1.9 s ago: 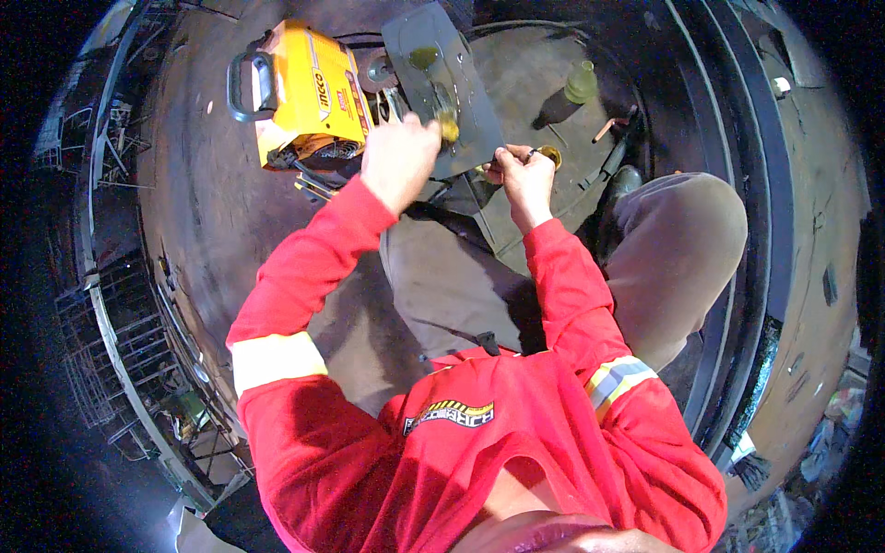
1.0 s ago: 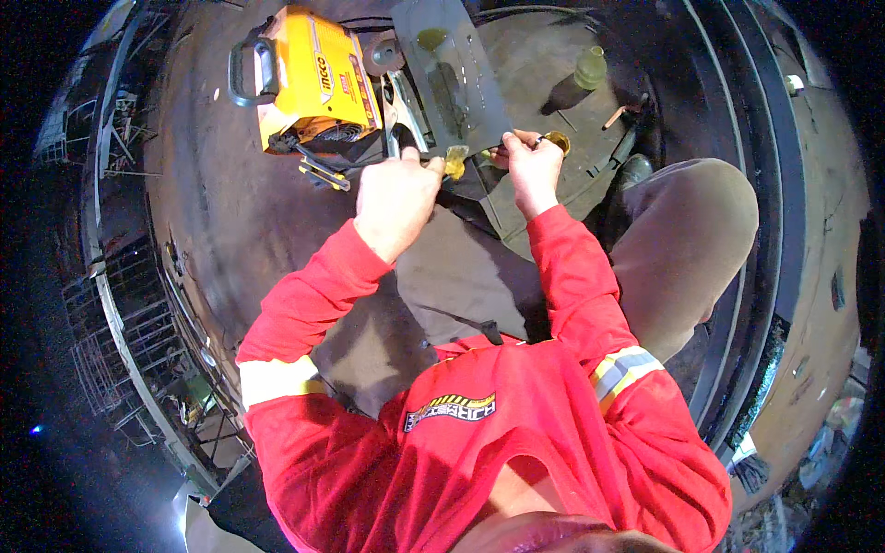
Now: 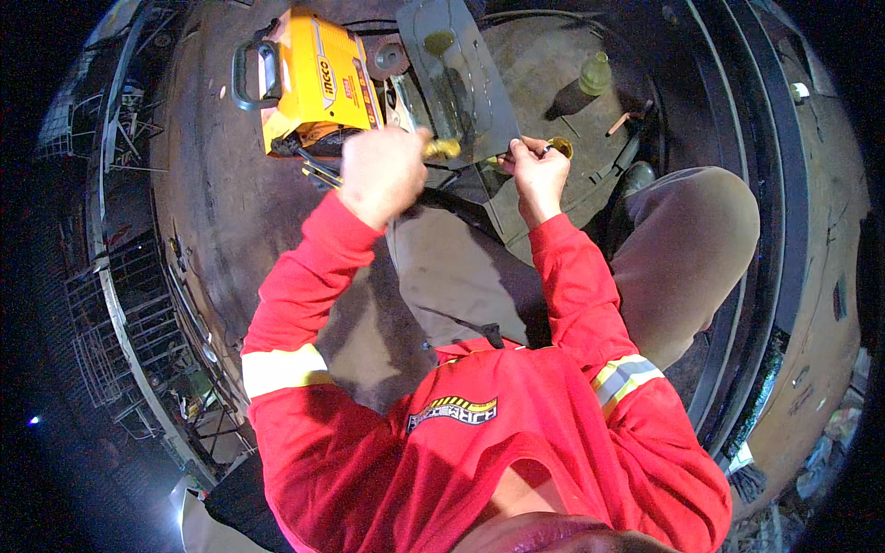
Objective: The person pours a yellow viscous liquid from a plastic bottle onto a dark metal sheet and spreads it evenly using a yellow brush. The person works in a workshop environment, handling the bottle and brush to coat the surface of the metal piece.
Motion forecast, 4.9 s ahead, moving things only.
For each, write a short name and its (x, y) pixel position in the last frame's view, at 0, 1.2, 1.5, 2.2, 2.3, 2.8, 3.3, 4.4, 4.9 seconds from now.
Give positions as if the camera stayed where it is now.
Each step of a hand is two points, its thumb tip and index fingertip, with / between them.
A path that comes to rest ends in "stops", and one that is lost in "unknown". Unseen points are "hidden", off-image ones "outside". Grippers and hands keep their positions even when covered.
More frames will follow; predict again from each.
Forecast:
yellow brush: (434, 148) (448, 94) (464, 67) (450, 75) (423, 57) (425, 54) (396, 113) (457, 150) (455, 126)
left hand: (413, 150)/(409, 140) (426, 108)/(426, 96) (445, 81)/(442, 67) (434, 85)/(429, 66) (412, 65)/(403, 49) (404, 55)/(401, 45) (365, 131)/(368, 115) (444, 180)/(440, 167) (443, 159)/(440, 148)
right hand: (514, 139)/(514, 139) (506, 141)/(505, 140) (502, 141)/(502, 138) (495, 145)/(494, 143) (495, 144)/(494, 141) (495, 144)/(496, 139) (497, 134)/(499, 132) (485, 112)/(492, 118) (485, 105)/(491, 111)

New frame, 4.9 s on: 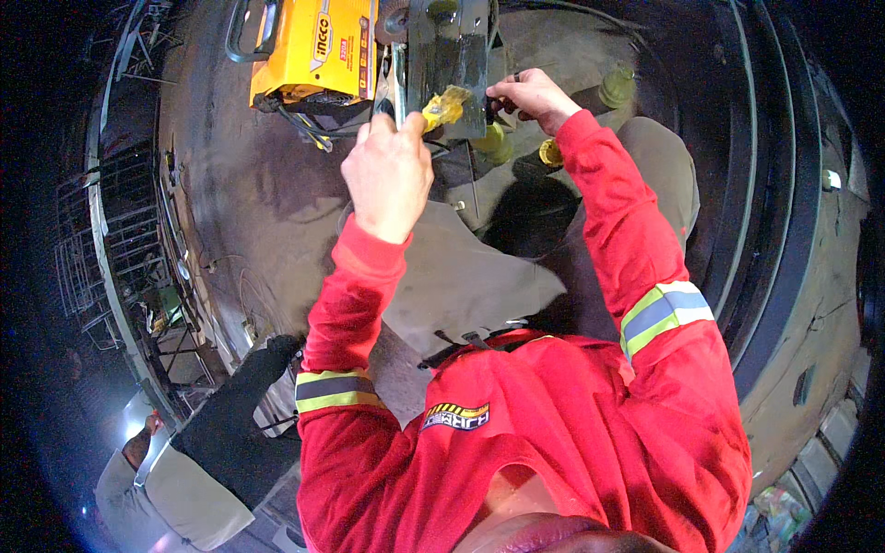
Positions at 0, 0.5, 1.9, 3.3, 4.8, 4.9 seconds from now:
yellow brush: (437, 112) (450, 128) (401, 165) (455, 149) (435, 162) (423, 161)
dark metal sheet: (448, 55) (446, 57) (455, 59) (481, 60) (470, 62) (472, 60)
left hand: (416, 143)/(416, 131) (428, 159)/(427, 143) (389, 182)/(385, 171) (433, 175)/(429, 163) (411, 182)/(406, 178) (396, 185)/(391, 182)
right hand: (486, 92)/(492, 99) (479, 94)/(485, 100) (501, 82)/(497, 93) (521, 67)/(490, 66) (525, 59)/(448, 64) (527, 59)/(449, 64)

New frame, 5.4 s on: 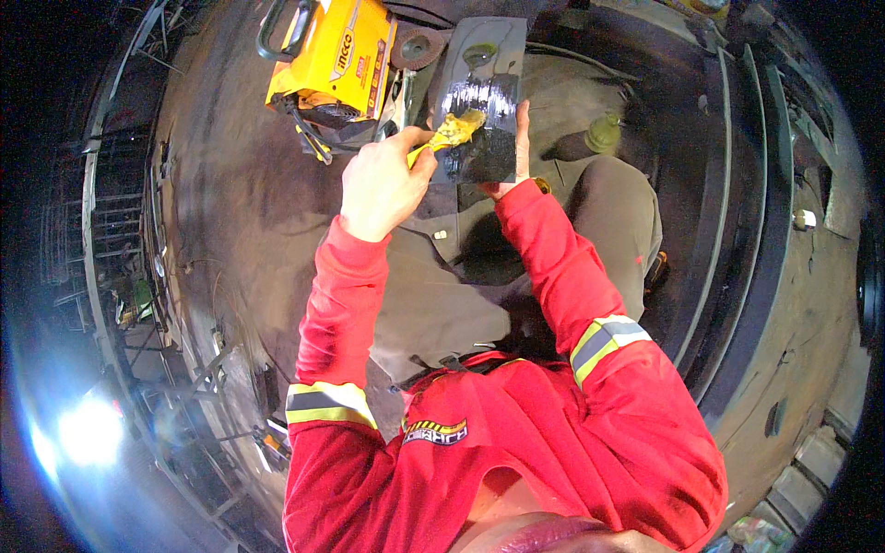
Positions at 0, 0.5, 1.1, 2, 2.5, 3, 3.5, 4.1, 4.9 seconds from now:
yellow brush: (445, 138) (456, 139) (449, 149) (454, 65) (456, 71) (392, 143) (396, 158) (424, 168) (438, 113)
dark metal sheet: (478, 97) (480, 98) (478, 98) (471, 100) (470, 103) (472, 102) (470, 102) (465, 105) (456, 109)
left hand: (429, 153)/(425, 142) (441, 154)/(434, 144) (434, 163)/(428, 154) (433, 69)/(428, 55) (439, 63)/(442, 55) (359, 149)/(362, 135) (365, 192)/(366, 180) (382, 198)/(392, 180) (415, 122)/(417, 107)
right hand: (531, 101)/(461, 99) (530, 107)/(467, 109) (505, 101)/(471, 101) (495, 103)/(466, 108) (492, 104)/(465, 109) (496, 102)/(471, 107) (497, 102)/(476, 103) (485, 108)/(469, 110) (480, 107)/(464, 111)

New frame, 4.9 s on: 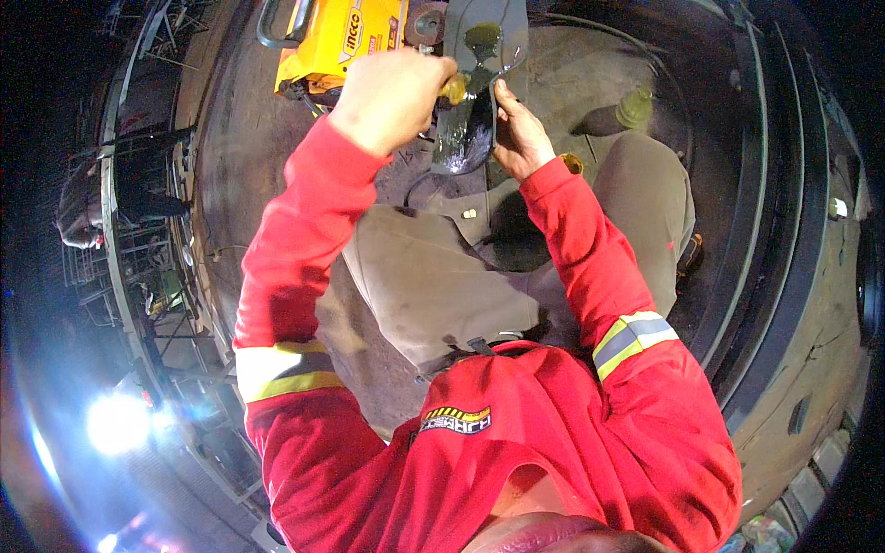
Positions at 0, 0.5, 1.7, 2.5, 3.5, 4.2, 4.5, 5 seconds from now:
yellow brush: (452, 88) (448, 189) (446, 145) (462, 128) (379, 169) (366, 179) (418, 80) (437, 68)
dark metal sheet: (474, 83) (485, 83) (497, 73) (497, 69) (487, 65) (484, 77) (475, 90) (499, 129)
left hand: (428, 99)/(429, 83) (412, 206)/(414, 188) (428, 178)/(419, 164) (431, 149)/(420, 136) (366, 191)/(350, 192) (362, 195)/(346, 194) (395, 100)/(386, 89) (418, 82)/(414, 70)
right hand: (500, 81)/(484, 85) (512, 80)/(475, 82) (522, 75)/(494, 76) (521, 75)/(495, 79) (512, 77)/(495, 77) (513, 82)/(493, 82) (504, 95)/(488, 95) (527, 142)/(514, 144)

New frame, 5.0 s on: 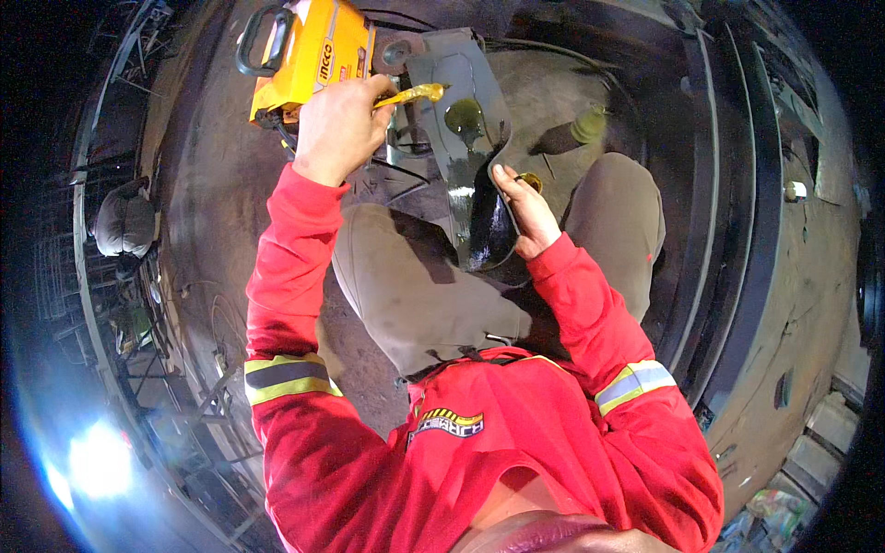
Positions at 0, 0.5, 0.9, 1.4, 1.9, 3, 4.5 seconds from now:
yellow brush: (411, 94) (409, 107) (461, 87) (454, 90) (443, 102) (447, 140) (436, 62)
dark metal sheet: (469, 152) (470, 154) (474, 155) (470, 154) (470, 157) (472, 176) (477, 179)
left hand: (393, 108)/(388, 96) (386, 115)/(384, 101) (445, 95)/(438, 84) (430, 97)/(425, 80) (422, 98)/(419, 84) (423, 140)/(420, 126) (419, 63)/(419, 51)
right hand: (496, 163)/(483, 166) (501, 171)/(484, 169) (500, 170)/(488, 167) (498, 172)/(483, 164) (500, 176)/(484, 169) (507, 191)/(493, 186) (510, 195)/(495, 187)

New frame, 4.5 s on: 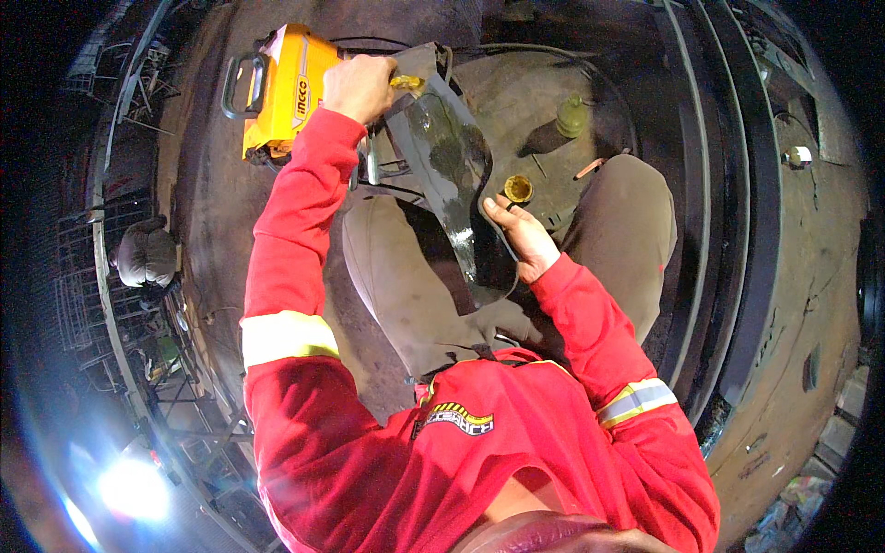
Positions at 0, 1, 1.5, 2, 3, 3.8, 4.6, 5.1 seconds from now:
yellow brush: (402, 82) (433, 112) (420, 112) (439, 196) (416, 167) (438, 198) (403, 156) (367, 105)
dark metal sheet: (454, 188) (453, 191) (450, 198) (465, 206) (462, 193) (470, 174) (464, 176) (462, 177)
left hand: (387, 86)/(386, 75) (417, 120)/(414, 103) (406, 122)/(401, 106) (418, 199)/(414, 189) (395, 178)/(384, 166) (412, 201)/(415, 188) (383, 160)/(380, 147) (358, 114)/(354, 104)
right hand: (487, 199)/(474, 193) (482, 202)/(471, 198) (484, 201)/(474, 200) (493, 199)/(476, 206) (495, 194)/(482, 198) (497, 186)/(491, 178) (498, 189)/(488, 184) (497, 192)/(488, 186)

